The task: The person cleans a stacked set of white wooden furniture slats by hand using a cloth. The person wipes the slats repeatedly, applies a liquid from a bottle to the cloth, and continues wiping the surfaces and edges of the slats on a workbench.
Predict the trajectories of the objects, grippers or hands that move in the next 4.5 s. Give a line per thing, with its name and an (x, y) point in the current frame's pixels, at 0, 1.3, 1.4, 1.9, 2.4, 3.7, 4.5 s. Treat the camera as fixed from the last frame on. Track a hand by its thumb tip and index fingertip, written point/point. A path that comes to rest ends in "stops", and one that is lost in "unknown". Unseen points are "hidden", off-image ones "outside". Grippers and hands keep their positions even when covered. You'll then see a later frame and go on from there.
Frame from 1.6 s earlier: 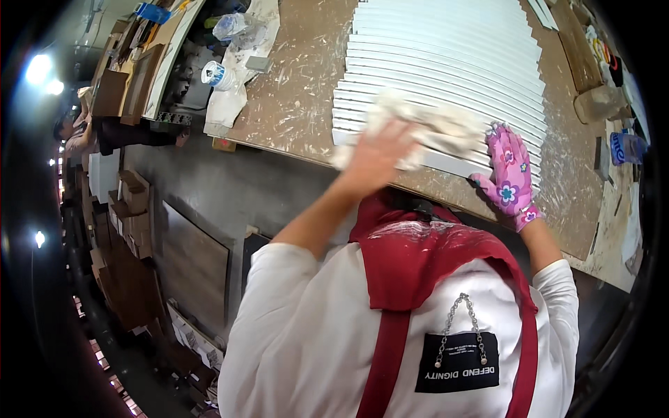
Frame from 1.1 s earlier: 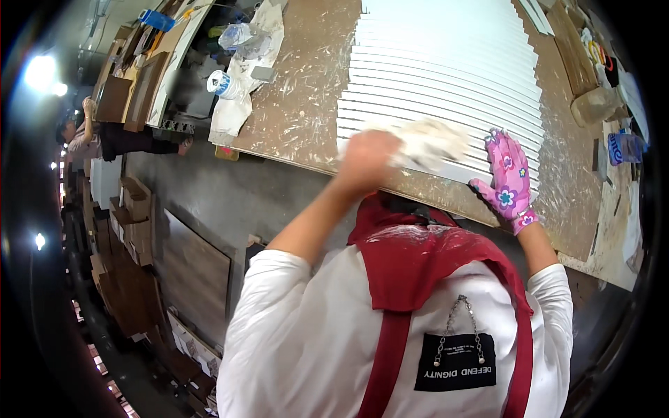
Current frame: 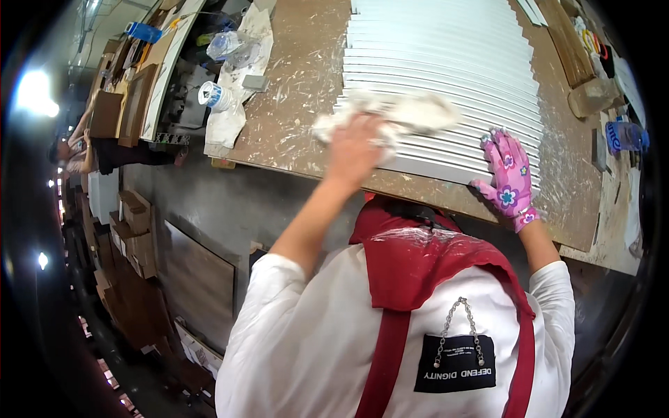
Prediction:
off-white cloth rag: (392, 117) (348, 63) (362, 63) (338, 65) (461, 81) (406, 11) (438, 71)
left hand: (383, 148)/(382, 123) (325, 75)/(314, 69) (354, 88)/(346, 74) (343, 84)/(334, 81) (452, 126)/(456, 103) (382, 74)/(376, 49) (401, 175)/(414, 116)
right hand: (477, 181)/(488, 142) (491, 141)/(500, 107) (486, 130)/(489, 101) (484, 130)/(488, 100) (483, 131)/(487, 101) (388, 71)/(386, 46) (469, 112)/(459, 85)

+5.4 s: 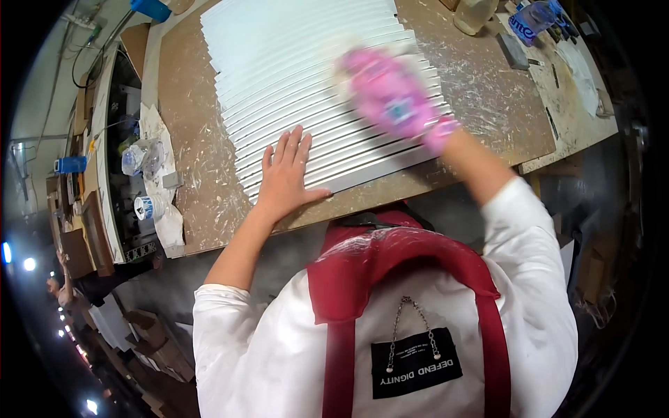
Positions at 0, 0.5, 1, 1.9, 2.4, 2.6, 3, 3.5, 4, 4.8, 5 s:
off-white cloth rag: (361, 65) (419, 77) (405, 95) (477, 96) (305, 73) (306, 70) (241, 61) (217, 78) (211, 82) (230, 60) (304, 14)
left hand: (323, 191)/(306, 135) (323, 192)/(305, 135) (321, 191)/(306, 135) (326, 190)/(306, 136) (329, 48)/(322, 23) (340, 68)/(334, 45) (268, 56)/(258, 43) (220, 69)/(218, 60) (224, 85)/(222, 82) (240, 43)/(235, 37) (333, 19)/(328, 13)
right hand: (357, 90)/(355, 80) (403, 80)/(403, 80) (393, 102)/(378, 89) (490, 111)/(489, 102) (381, 32)/(378, 9) (378, 48)/(376, 25) (374, 54)/(368, 33) (367, 48)/(362, 25) (359, 31)/(358, 11) stops

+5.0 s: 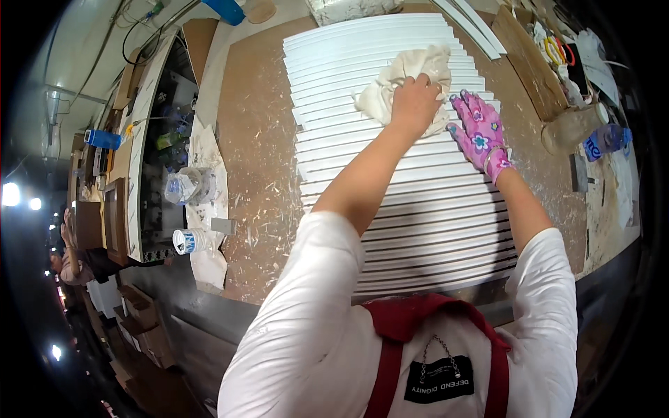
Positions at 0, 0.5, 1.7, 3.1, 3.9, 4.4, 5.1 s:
off-white cloth rag: (406, 86) (350, 104) (262, 97) (352, 38) outside (469, 18) (448, 6)
left hand: (435, 104)/(431, 94) (383, 91)/(376, 85) (276, 95)/(272, 89) (369, 40)/(363, 28) (307, 41)/(298, 37) (315, 45)/(305, 35) (313, 46)/(304, 36)
right hand: (454, 124)/(458, 98) (454, 120)/(456, 94) (453, 106)/(456, 82) (459, 112)/(462, 86) (340, 26)/(337, 9) (465, 20)/(461, 18) (446, 11)/(450, 11)

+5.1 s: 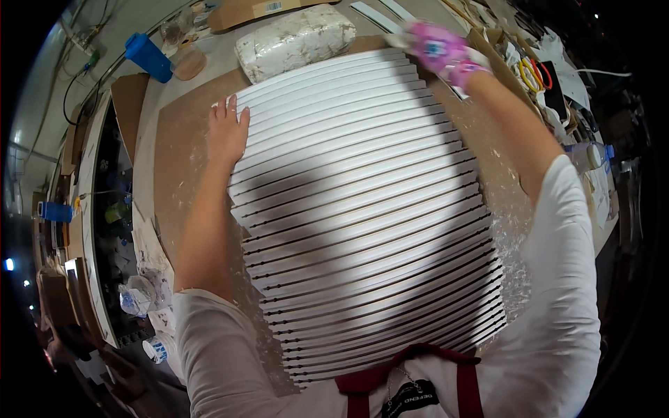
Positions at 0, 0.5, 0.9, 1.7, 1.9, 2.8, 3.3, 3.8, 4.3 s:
off-white cloth rag: (413, 40) (438, 46) (434, 48) (379, 132) (470, 109) (465, 106) (502, 132) (477, 178) (441, 210)
right hand: (411, 48)/(414, 47) (428, 52)/(431, 51) (428, 60)/(422, 54) (379, 165)/(373, 158) (483, 127)/(481, 123) (458, 130)/(450, 118) (487, 145)/(484, 138) (473, 202)/(466, 191) (458, 235)/(449, 220)

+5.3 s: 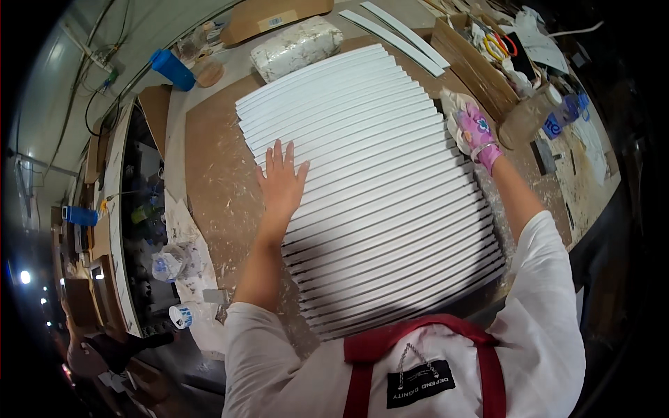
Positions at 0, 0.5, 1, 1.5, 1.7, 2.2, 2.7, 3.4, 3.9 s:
off-white cloth rag: (456, 115) (395, 80) (439, 109) (477, 143) (451, 165) (533, 182) stops
stack of white wooden slats: (368, 180) (368, 180) (368, 180) (368, 180) (368, 180) (370, 198) (365, 188) (359, 179) (371, 189)
left hand: (304, 164)/(287, 144) (301, 140)/(288, 124) (314, 150)/(296, 125) (381, 239)/(368, 194) (375, 237)/(360, 194) (344, 336)/(331, 309) (328, 304)/(311, 272) (274, 93)/(257, 87) (305, 98)/(292, 96)
right hand: (445, 112)/(445, 111) (404, 87)/(407, 94) (448, 135)/(441, 120) (480, 172)/(475, 157) (483, 186)/(477, 176) (503, 271)/(499, 272) (429, 294)/(427, 286) (421, 310)/(412, 298) (418, 314)/(413, 308)

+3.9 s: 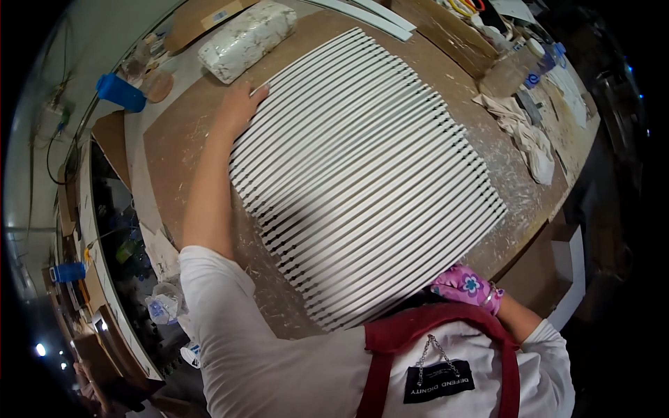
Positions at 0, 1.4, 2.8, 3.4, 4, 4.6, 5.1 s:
stack of white wooden slats: (361, 172) (389, 222) (397, 234) (389, 249) (378, 244) (373, 254) (361, 208)
left hand: (268, 87)/(253, 88) (349, 327)/(334, 309) (369, 341)/(368, 328) (341, 344)/(325, 339) (348, 340)/(322, 336) (352, 341)/(333, 337) (399, 321)/(392, 306)
right hand: (438, 293)/(431, 288) (458, 287)/(443, 281) (473, 271)/(466, 276) (482, 259)/(470, 263) (479, 254)/(467, 257) (479, 261)/(471, 269) (435, 167)/(411, 156)

